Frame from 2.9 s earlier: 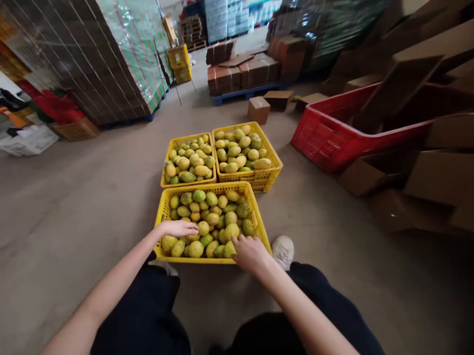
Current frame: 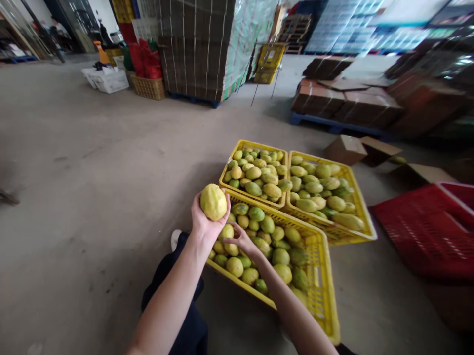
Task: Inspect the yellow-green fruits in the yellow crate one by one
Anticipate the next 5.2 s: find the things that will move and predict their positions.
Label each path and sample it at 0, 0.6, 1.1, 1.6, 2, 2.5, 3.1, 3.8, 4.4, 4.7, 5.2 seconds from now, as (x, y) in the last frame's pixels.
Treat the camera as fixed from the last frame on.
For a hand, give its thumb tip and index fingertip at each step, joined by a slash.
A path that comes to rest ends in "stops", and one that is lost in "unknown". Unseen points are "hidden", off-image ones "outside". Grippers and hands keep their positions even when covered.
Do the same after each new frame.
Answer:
yellow ridged fruit: (213, 202) (252, 226) (266, 243) (264, 231) (261, 225) (262, 233) (270, 244) (257, 227) (257, 229) (261, 226) (256, 230)
yellow-green fruit: (227, 234) (301, 257) (308, 262) (301, 250) (323, 255) (318, 258) (313, 263) (283, 245) (299, 248) (300, 246) (297, 247)
left hand: (204, 192)/(214, 185) (248, 212)/(260, 207) (263, 221)/(279, 223) (258, 219)/(270, 217) (252, 209)/(270, 213) (255, 213)/(269, 214) (265, 224)/(278, 227) (251, 216)/(257, 212) (251, 213)/(265, 216) (249, 208)/(265, 211) (254, 213)/(267, 215)
right hand: (225, 236)/(224, 223) (319, 237)/(301, 236) (321, 245)/(298, 243) (318, 238)/(307, 237) (335, 234)/(319, 235) unknown

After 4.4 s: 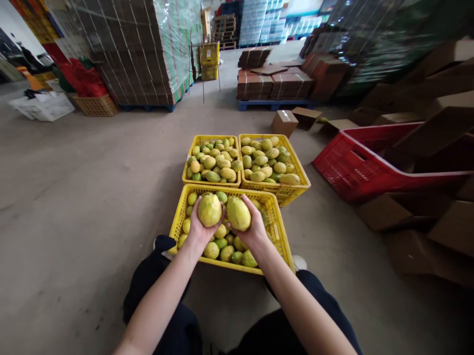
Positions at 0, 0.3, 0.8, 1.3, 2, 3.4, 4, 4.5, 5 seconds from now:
yellow-green fruit: (238, 213) (241, 211) (242, 213) (242, 218) (244, 217) (239, 216) (234, 216) (228, 220) (230, 212)
right hand: (240, 196)/(234, 200) (246, 196)/(237, 198) (247, 205)/(241, 203) (248, 209)/(243, 207) (250, 211)/(246, 209) (243, 211)/(238, 208) (238, 206)/(230, 206) (232, 205)/(228, 211) (236, 200)/(229, 202)

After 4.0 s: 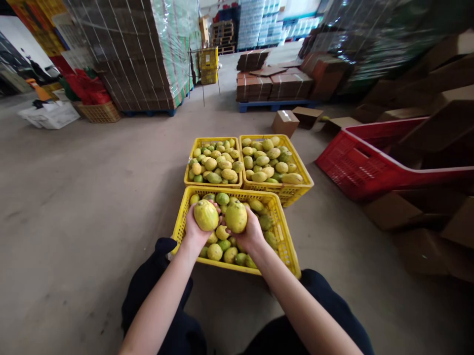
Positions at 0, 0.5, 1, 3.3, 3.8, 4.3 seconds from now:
yellow ridged fruit: (206, 215) (207, 216) (210, 207) (208, 220) (245, 198) hidden
left hand: (199, 202)/(209, 200) (200, 202)/(212, 204) (199, 198)/(210, 194) (204, 207)/(210, 211) (254, 187)/(256, 196) (226, 225)/(222, 229)
right hand: (239, 206)/(231, 207) (232, 205)/(229, 211) (237, 200)/(230, 202) (231, 221)/(231, 217) (245, 272)/(243, 257) (256, 255)/(254, 246)

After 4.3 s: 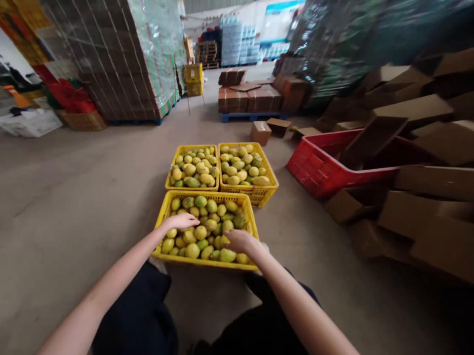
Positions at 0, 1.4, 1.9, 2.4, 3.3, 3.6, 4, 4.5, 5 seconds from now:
large pale green fruit: hidden (217, 210) (221, 199) (268, 197) (257, 206) (245, 204) (218, 223) (208, 220) (207, 224)
bumpy yellow-green fruit: hidden hidden hidden hidden (178, 219) (188, 210) (190, 219) stops
left hand: (200, 223)/(197, 227) (180, 243)/(180, 234) (181, 250)/(181, 241) (186, 243)/(191, 241) (190, 216)/(187, 214) (190, 210)/(186, 210) (186, 204)/(198, 207) (180, 205)/(189, 211) unknown
right hand: (224, 246)/(224, 239) (209, 208)/(213, 206) (220, 193)/(219, 192) (276, 185)/(262, 183) (260, 191)/(252, 192) (246, 190)/(243, 192) (223, 204)/(214, 209) (213, 204)/(208, 205) (211, 215)/(206, 211)

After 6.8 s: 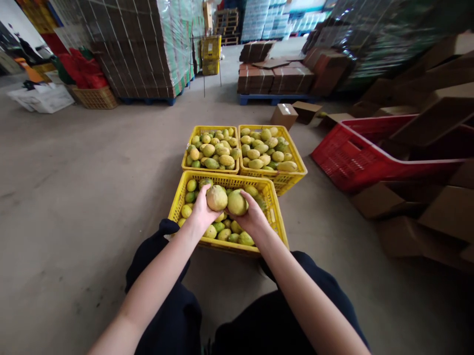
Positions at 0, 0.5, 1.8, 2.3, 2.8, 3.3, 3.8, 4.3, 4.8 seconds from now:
large pale green fruit: (237, 202) (239, 198) (240, 199) (242, 200) (241, 201) (257, 192) (253, 192) (246, 196) (246, 190)
right hand: (239, 191)/(238, 190) (243, 184)/(236, 185) (240, 184)/(240, 185) (246, 183)/(242, 185) (246, 185)/(244, 186) (268, 176)/(260, 178) (258, 183)/(251, 181) (248, 183)/(241, 180) (253, 185)/(239, 183)

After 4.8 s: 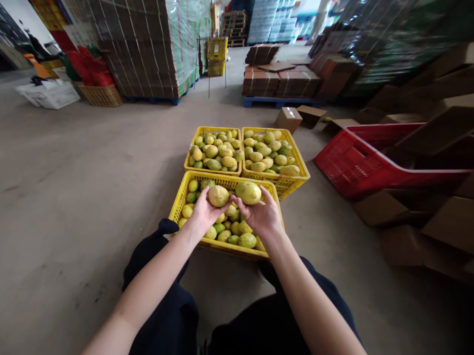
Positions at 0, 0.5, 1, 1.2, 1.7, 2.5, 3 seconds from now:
large pale green fruit: (248, 192) (252, 198) (258, 217) (258, 218) (244, 197) (255, 199) (284, 203)
bumpy yellow-green fruit: (218, 195) (216, 194) (215, 213) (216, 213) (213, 195) (217, 217) (215, 154)
left hand: (209, 187)/(221, 185) (210, 179)/(222, 180) (216, 186)/(219, 201) (216, 187)/(219, 200) (206, 188)/(216, 184) (215, 206)/(220, 207) (222, 149)/(221, 150)
right hand: (255, 188)/(242, 185) (258, 184)/(245, 185) (273, 203)/(250, 201) (272, 202)/(248, 202) (251, 191)/(241, 186) (261, 189)/(253, 182) (288, 194)/(282, 186)

